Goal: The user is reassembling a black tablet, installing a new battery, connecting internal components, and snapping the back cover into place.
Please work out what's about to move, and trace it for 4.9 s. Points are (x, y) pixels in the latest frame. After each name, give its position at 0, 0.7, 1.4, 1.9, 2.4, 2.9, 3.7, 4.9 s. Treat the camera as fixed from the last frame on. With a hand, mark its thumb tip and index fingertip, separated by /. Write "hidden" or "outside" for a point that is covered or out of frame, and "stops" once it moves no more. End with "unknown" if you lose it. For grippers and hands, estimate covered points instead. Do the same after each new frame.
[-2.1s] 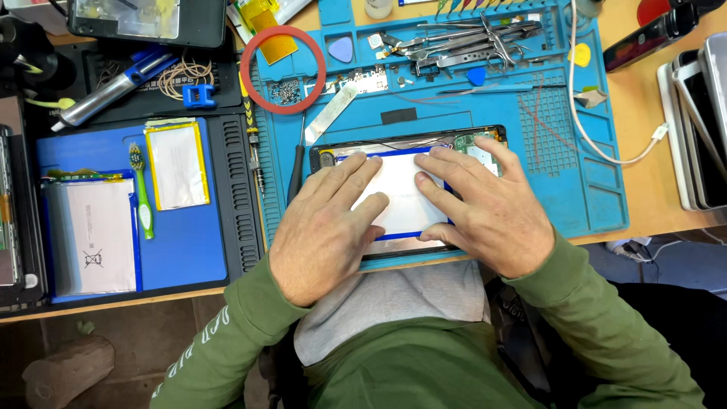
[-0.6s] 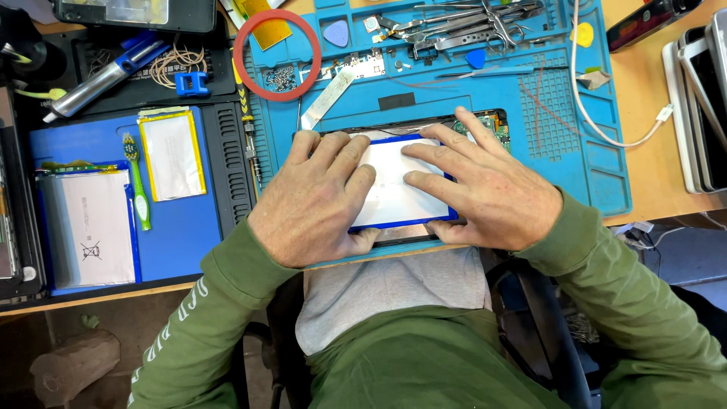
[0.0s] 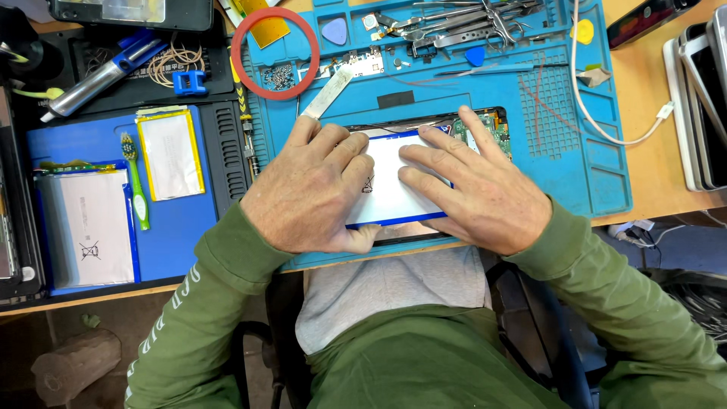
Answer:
left hand: (377, 223)/(353, 174) (377, 235)/(358, 174) (376, 227)/(358, 171) (390, 210)/(364, 169) (370, 214)/(359, 176) (380, 211)/(368, 185) (396, 239)/(393, 214) (442, 171)/(426, 138)
right hand: (419, 222)/(407, 172) (419, 223)/(409, 173) (416, 222)/(407, 171) (383, 219)/(373, 168) (426, 207)/(415, 157) (423, 205)/(415, 156) (445, 225)/(444, 212) (455, 219)/(447, 210)

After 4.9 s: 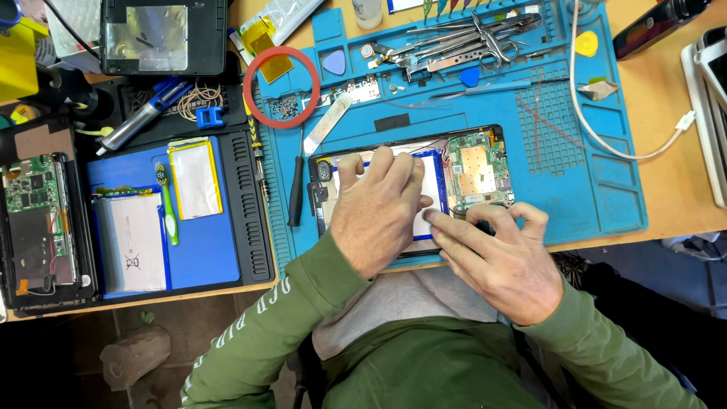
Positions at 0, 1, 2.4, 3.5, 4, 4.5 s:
left hand: (431, 191)/(413, 161) (359, 199)/(354, 182) (341, 218)/(345, 197) (418, 180)/(431, 163) (332, 194)/(352, 170) (326, 259)/(346, 234)
right hand: (443, 239)/(434, 230) (448, 200)/(455, 180) (444, 206)/(446, 167) (467, 196)/(463, 158) (464, 200)/(462, 161) (457, 201)/(462, 161)

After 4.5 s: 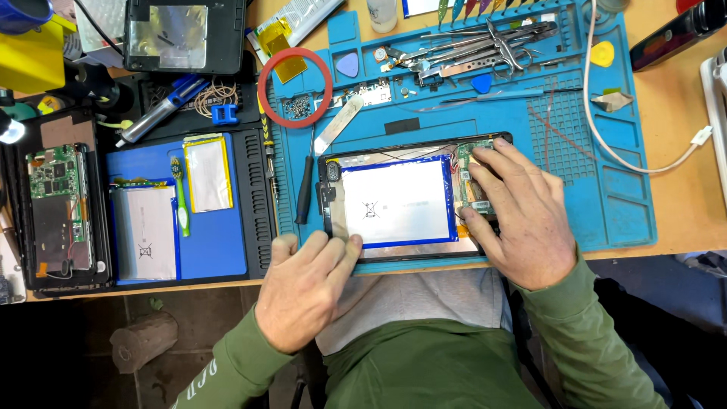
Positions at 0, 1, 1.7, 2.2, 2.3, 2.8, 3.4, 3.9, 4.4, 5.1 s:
left hand: (332, 258)/(352, 235) (436, 195)/(446, 180) (331, 216)/(345, 179) (388, 204)/(401, 190) (391, 203)/(408, 190) (434, 201)/(432, 209) (414, 223)/(410, 196) (388, 280)/(369, 218) (392, 264)/(381, 225) (402, 289)/(389, 237)
right hand: (464, 207)/(471, 167) (477, 202)/(470, 165) (471, 206)/(470, 167) (469, 205)/(471, 164) (469, 204)/(470, 164) (464, 202)/(466, 165) (482, 201)/(474, 166) (509, 176)/(507, 133) (493, 133)/(498, 110) (531, 101)/(496, 88)

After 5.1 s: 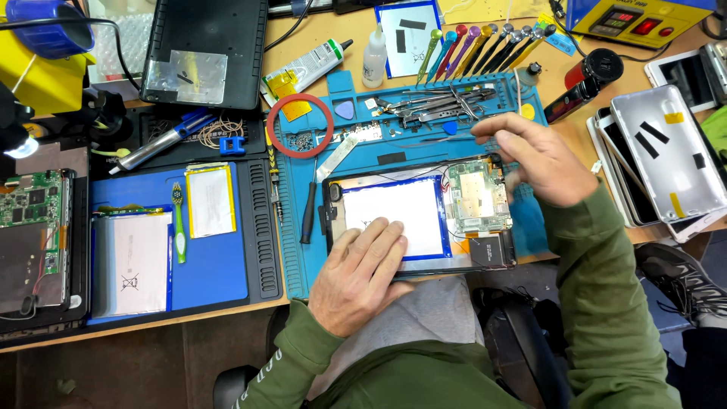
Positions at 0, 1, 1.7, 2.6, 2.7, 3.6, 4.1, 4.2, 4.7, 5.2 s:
black tablet with open back: (417, 220) (410, 203) (381, 181) (407, 222) (408, 223) (413, 219) (413, 222) (412, 223) (412, 224) (394, 187)
left hand: (420, 283)/(406, 239) (371, 240)/(365, 234) (356, 188)/(357, 194) (381, 208)/(388, 215) (382, 208)/(387, 216) (353, 194)/(377, 207) (356, 193)/(377, 209) (356, 193)/(379, 208) (359, 194)/(385, 205) (333, 172)/(355, 187)
right hand: (502, 133)/(474, 126) (436, 221)/(433, 198) (461, 225)/(420, 192) (485, 169)/(433, 99) (486, 165)/(435, 99) (490, 165)/(435, 101) (490, 171)/(431, 106) (489, 172)/(430, 107) (488, 172)/(428, 106) (509, 158)/(485, 103)

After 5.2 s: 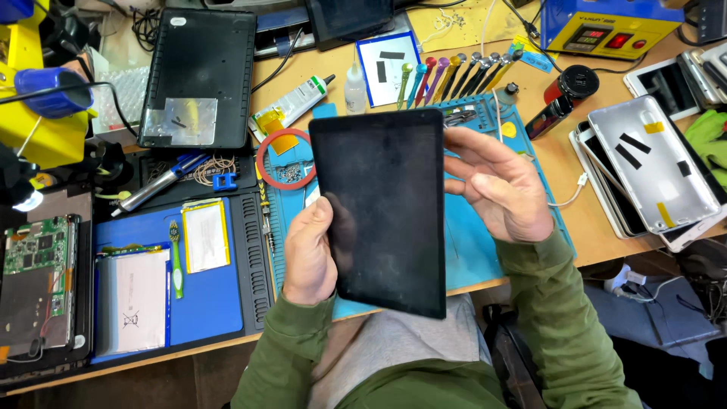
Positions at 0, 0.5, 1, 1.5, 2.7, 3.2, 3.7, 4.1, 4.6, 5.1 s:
black tablet with open back: (383, 210) (376, 229) (377, 231) (366, 199) (354, 182) (424, 241) (419, 249) (406, 242) stops
left hand: (319, 201)/(341, 214) (332, 209)/(350, 204) (332, 212)/(346, 220) (299, 210)/(318, 224) (325, 206)/(329, 191) (403, 279)/(410, 260) (439, 286)/(447, 271) (426, 273)/(435, 260) (443, 290)/(429, 258) (439, 288)/(429, 253)
right hand: (475, 182)/(450, 131) (443, 188)/(411, 122) (427, 187)/(405, 128) (458, 214)/(444, 151) (449, 230)/(418, 188) (558, 217)/(491, 194) (488, 203)/(469, 214) (477, 216)/(478, 215) (476, 222)/(481, 199) (485, 237)/(487, 219)

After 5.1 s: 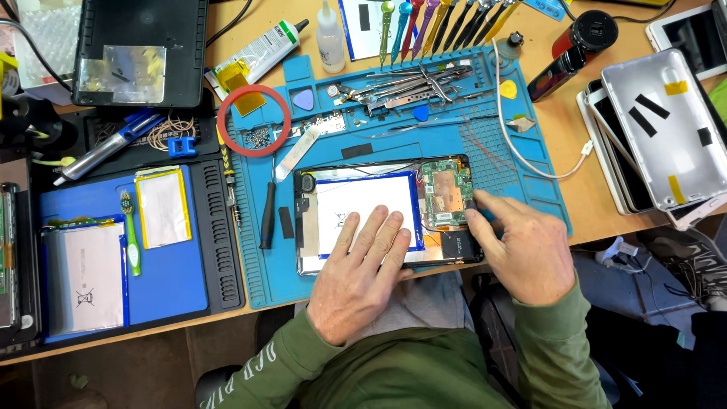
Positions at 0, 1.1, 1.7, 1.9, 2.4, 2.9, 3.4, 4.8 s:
thin red tape backing strip: (486, 151) (486, 149) (479, 171) (467, 162) (454, 156) (477, 148) stops
left hand: (417, 270)/(408, 231) (388, 242)/(382, 218) (381, 140)/(379, 136) (381, 133)/(378, 136) (404, 144)/(404, 150) (414, 135)/(408, 134) (426, 130)/(409, 129) (431, 126)/(425, 125)
right hand: (473, 213)/(476, 193) (503, 157)/(510, 168) (495, 181)/(498, 183) (490, 182)/(493, 184) (476, 184)/(475, 187) (491, 172)/(489, 176) stops

